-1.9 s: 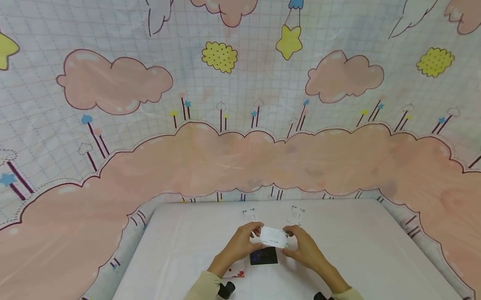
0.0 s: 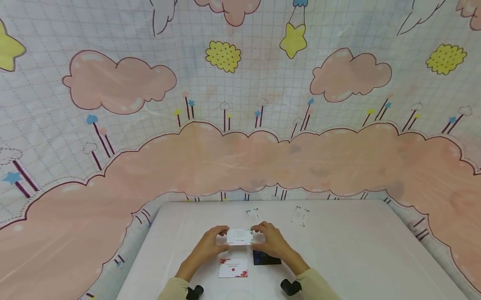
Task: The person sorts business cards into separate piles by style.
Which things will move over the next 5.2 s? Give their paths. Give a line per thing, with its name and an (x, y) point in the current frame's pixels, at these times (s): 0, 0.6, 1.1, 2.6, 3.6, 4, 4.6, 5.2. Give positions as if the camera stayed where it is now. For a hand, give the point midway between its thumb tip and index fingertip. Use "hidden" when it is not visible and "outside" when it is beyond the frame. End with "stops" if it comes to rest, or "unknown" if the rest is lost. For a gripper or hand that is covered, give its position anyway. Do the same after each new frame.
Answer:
left hand: (225, 238) (221, 240) (222, 241) (221, 235) (237, 212) (240, 208) (243, 209) (243, 214)
right hand: (245, 237) (241, 241) (241, 241) (251, 235) (260, 220) stops

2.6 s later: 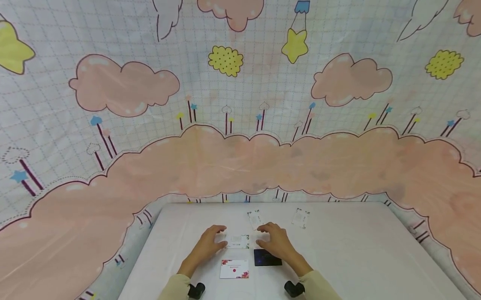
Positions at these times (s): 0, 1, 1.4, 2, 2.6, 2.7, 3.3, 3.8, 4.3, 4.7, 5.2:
left hand: (222, 236) (238, 213) (241, 209) (244, 210) (244, 215) (244, 215) (246, 218) stops
right hand: (252, 235) (261, 220) (261, 220) (262, 220) (261, 224) stops

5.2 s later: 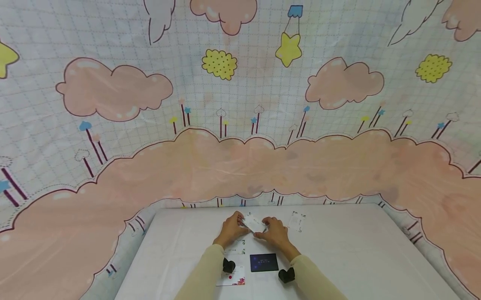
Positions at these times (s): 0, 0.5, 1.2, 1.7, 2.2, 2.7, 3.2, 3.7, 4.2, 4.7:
white business card with green leaves: (254, 223) (256, 222) (257, 223) (257, 227) (258, 229) (254, 232) (249, 236) (242, 238) (237, 244) (234, 246)
left hand: (242, 225) (244, 224) (246, 220) (245, 226) (243, 229) (239, 233) (234, 237) (227, 240) (222, 245) (218, 248)
right hand: (254, 228) (256, 227) (258, 227) (259, 230) (259, 231) (257, 235) (253, 237) (247, 239) (241, 245) (237, 247)

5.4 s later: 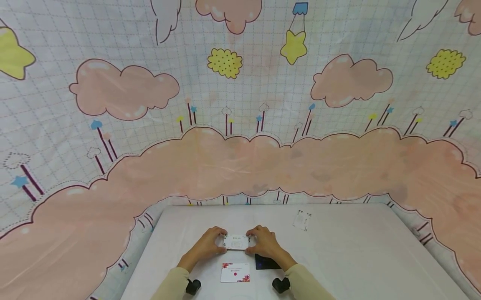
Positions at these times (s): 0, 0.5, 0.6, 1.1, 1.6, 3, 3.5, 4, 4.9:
left hand: (222, 242) (223, 243) (223, 243) (224, 243) (224, 243) (252, 227) (266, 224) (281, 222) (285, 218)
right hand: (240, 243) (241, 244) (242, 244) (242, 242) (242, 244) (282, 230) (296, 224) (306, 220) (309, 215)

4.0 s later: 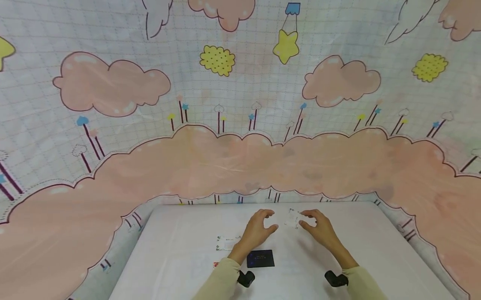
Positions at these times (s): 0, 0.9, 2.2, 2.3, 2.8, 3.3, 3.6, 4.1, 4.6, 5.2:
white business card with green leaves: (295, 218) (295, 218) (295, 218) (295, 218) (291, 221) (290, 219) (290, 219) (287, 216) (281, 214) (277, 212)
left hand: (271, 219) (275, 215) (278, 224) (279, 225) (279, 225) (279, 226) (280, 225) (275, 222) (268, 218) (266, 214)
right hand: (295, 217) (299, 213) (296, 216) (295, 217) (294, 221) (295, 220) (294, 218) (293, 213) (290, 211) (286, 213)

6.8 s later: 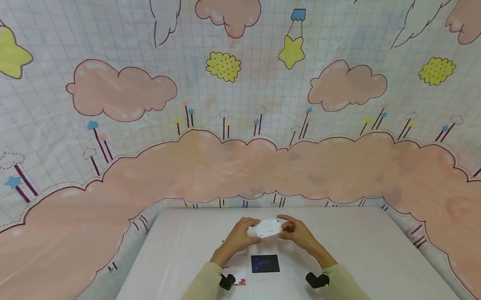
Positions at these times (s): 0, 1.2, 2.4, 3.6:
white business card with green leaves: (268, 227) (245, 239) (235, 242) (234, 244)
left hand: (256, 230) (233, 239) (221, 244) (220, 244)
right hand: (273, 224) (252, 239) (240, 244) (240, 244)

